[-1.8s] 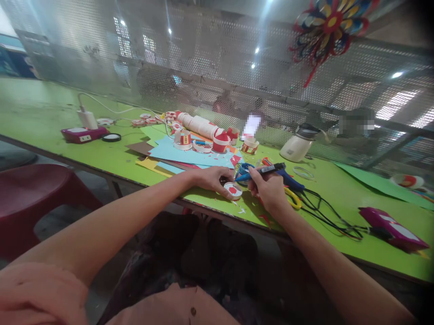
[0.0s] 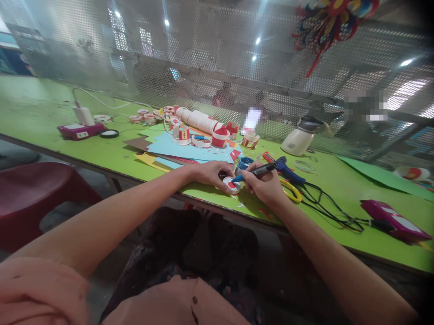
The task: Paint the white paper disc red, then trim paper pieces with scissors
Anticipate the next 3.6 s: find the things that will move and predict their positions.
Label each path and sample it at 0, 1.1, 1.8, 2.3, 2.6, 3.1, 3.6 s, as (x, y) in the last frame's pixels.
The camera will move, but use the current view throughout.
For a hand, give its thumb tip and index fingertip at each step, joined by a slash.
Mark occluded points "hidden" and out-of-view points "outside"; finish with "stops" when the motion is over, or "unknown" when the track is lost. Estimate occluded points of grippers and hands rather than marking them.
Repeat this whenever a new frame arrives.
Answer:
black and blue marker: (256, 172) (257, 171) (255, 170) (260, 168) (268, 165) (266, 167) (272, 163)
right hand: (241, 172)/(247, 177) (242, 170)/(247, 175) (241, 168)/(250, 177) (245, 164)/(251, 173) (254, 159)/(258, 167) (250, 162)/(254, 169) (258, 158)/(260, 165)

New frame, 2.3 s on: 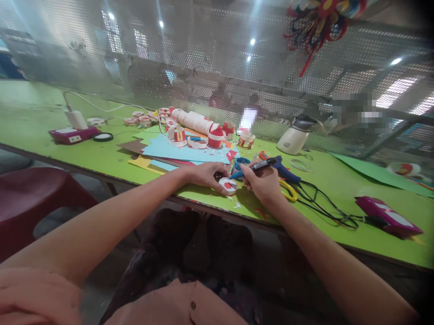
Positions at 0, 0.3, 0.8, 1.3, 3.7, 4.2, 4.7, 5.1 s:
white paper disc with red center: (229, 185) (228, 186) (228, 185) (228, 185) (229, 188) (228, 185) (227, 186) (237, 169)
black and blue marker: (256, 168) (263, 165) (261, 167) (267, 163) hidden (267, 131) stops
left hand: (228, 196)/(229, 184) (228, 196)/(229, 184) (228, 196)/(229, 183) (228, 197)/(228, 183) (228, 199)/(229, 185) (228, 197)/(228, 183) (229, 197)/(225, 185) (237, 176)/(240, 172)
right hand: (241, 165)/(246, 174) (249, 159)/(253, 168) (246, 163)/(249, 169) (252, 159)/(255, 165) unknown

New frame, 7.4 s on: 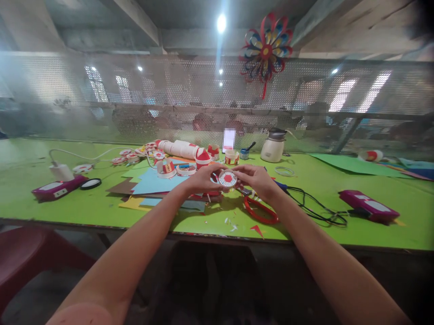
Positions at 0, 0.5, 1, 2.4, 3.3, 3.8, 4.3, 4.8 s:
white paper disc with red center: (228, 179) (227, 179) (226, 173) (207, 157) (202, 157) (198, 157) (190, 153) (187, 145)
red and yellow handled scissors: (250, 200) (250, 200) (250, 200) (251, 197) (250, 170) (221, 166) (225, 174) (222, 181)
left hand: (228, 190)/(230, 172) (228, 190)/(226, 175) (224, 176)/(228, 179) (204, 157)/(208, 156) (198, 154)/(205, 153) (191, 151)/(201, 152) (188, 145)/(193, 149) (184, 145)/(187, 132)
right hand: (233, 174)/(230, 173) (232, 173)/(231, 174) (236, 168)/(231, 170) (270, 214)/(256, 194) (241, 194)/(244, 170) (213, 176)/(220, 180) (223, 168)/(221, 188) (217, 177)/(216, 187)

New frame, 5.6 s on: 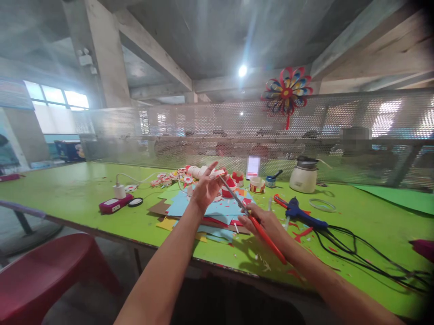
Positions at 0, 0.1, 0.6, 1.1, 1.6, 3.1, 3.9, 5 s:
white paper disc with red center: (218, 173) (217, 173) (217, 175) (215, 174) (210, 173) (221, 175) (250, 200) (251, 202)
red and yellow handled scissors: (248, 213) (247, 213) (247, 212) (248, 212) (250, 214) (262, 203) (268, 197) (270, 196)
left hand: (217, 176)/(217, 161) (217, 176)/(217, 162) (217, 177)/(218, 163) (216, 178)/(214, 160) (213, 184)/(215, 157) (230, 183)/(223, 159) (260, 215)/(259, 183) (256, 216)/(259, 185)
right hand: (240, 217)/(244, 220) (240, 217)/(243, 217) (240, 217)/(241, 214) (240, 219)/(243, 214) (244, 221)/(246, 212) (255, 208)/(256, 198) (255, 199)/(260, 193) (257, 197)/(262, 193)

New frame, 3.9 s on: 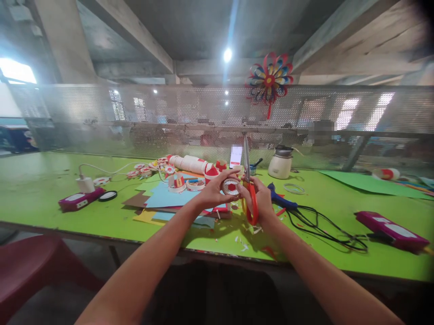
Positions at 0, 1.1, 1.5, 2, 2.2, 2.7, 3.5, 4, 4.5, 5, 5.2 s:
white paper disc with red center: (231, 187) (232, 188) (233, 189) (221, 177) (213, 167) (202, 153) (208, 162) (209, 164) (210, 164) stops
red and yellow handled scissors: (248, 183) (250, 182) (250, 182) (249, 179) (245, 179) (245, 200) (244, 204) (246, 205) (247, 205) (250, 208) (249, 208)
left hand: (240, 200)/(240, 170) (236, 202)/(240, 172) (234, 202)/(239, 175) (224, 187)/(224, 170) (215, 178)/(215, 160) (206, 166)/(205, 148) (211, 175)/(209, 159) (210, 175)/(210, 161) (210, 176)/(213, 161) (206, 173)/(219, 160) (206, 176)/(218, 159)
right hand: (235, 186)/(241, 179) (238, 184)/(242, 180) (239, 182)/(243, 178) (238, 179)/(242, 177) (238, 179)/(238, 179) (244, 210)/(238, 200) (246, 218)/(240, 204) unknown

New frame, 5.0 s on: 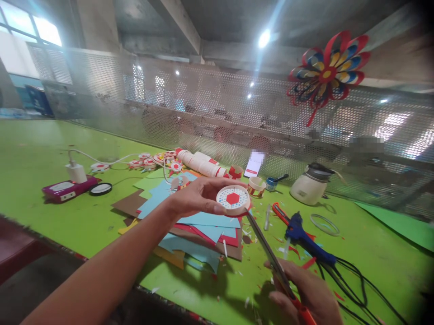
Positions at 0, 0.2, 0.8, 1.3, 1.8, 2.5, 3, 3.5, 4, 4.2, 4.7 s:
left hand: (224, 215)/(245, 188) (224, 219)/(244, 187) (226, 216)/(240, 189) (228, 214)/(240, 180) (233, 220)/(243, 184) (236, 219)/(244, 186) (236, 219)/(244, 185) (237, 222)/(245, 186) (237, 220)/(244, 186) (237, 219)/(244, 187) (237, 220)/(253, 187)
right hand: (271, 293)/(267, 266) (269, 285)/(264, 265) (267, 277)/(261, 261) (271, 275)/(258, 269) (269, 275)/(263, 264) (271, 274)/(265, 262) (268, 277)/(265, 263) (271, 278)/(267, 265) (269, 278)/(267, 262) (267, 275)/(266, 260) (268, 279)/(265, 267)

